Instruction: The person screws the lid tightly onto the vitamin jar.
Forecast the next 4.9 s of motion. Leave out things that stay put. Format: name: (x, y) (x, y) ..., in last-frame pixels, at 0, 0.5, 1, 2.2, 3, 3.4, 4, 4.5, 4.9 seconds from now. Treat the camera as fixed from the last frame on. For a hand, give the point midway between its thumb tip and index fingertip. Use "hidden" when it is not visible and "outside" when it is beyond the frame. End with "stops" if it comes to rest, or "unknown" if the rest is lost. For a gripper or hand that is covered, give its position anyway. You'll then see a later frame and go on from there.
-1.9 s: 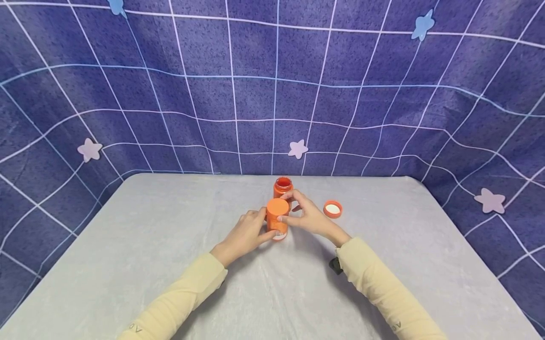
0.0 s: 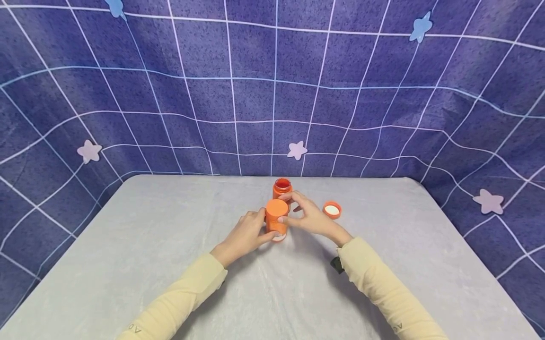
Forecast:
orange vitamin jar: (277, 226) (272, 222) (257, 218) (231, 210) stops
orange screw lid: (277, 209) (270, 207) (255, 203) (228, 195) stops
left hand: (267, 226) (262, 223) (247, 221) (222, 213) (223, 200) (232, 191) (257, 197) (267, 203) (271, 200)
right hand: (274, 211) (288, 202) (304, 198) (324, 209) (325, 210) (325, 209) (325, 206) (323, 206) (319, 205)

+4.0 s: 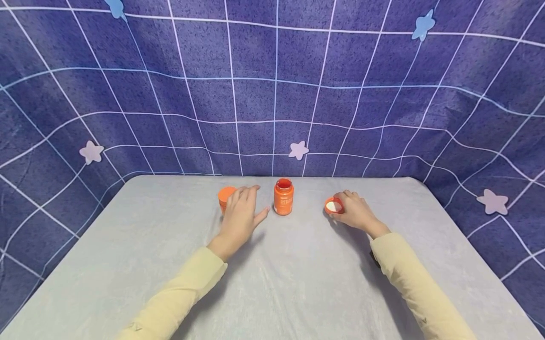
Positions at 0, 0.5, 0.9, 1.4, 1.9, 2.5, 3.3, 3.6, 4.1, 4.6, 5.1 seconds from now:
orange vitamin jar: (284, 197) (284, 197) (284, 197) (283, 197) (283, 197) (281, 201) (278, 210) (278, 213) (279, 219) (281, 223) (282, 224)
orange screw lid: (333, 207) (332, 205) (328, 205) (323, 203) (321, 203) (318, 203) (313, 202) (310, 203) (305, 204) stops
left hand: (258, 197) (269, 203) (272, 200) (275, 195) (275, 197) (273, 201) (270, 211) (270, 214) (271, 219) (273, 223) (274, 225)
right hand: (327, 207) (325, 206) (321, 205) (315, 204) (314, 203) (312, 203) (307, 202) (304, 203) (299, 205) stops

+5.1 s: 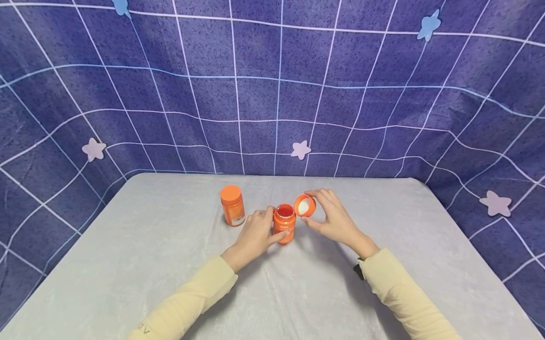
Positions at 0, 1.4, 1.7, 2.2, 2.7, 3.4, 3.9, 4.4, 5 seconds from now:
orange screw lid: (305, 206) (299, 204) (296, 203) (291, 206) (289, 208) stops
right hand: (299, 207) (295, 205) (292, 204) (286, 207) (283, 210) stops

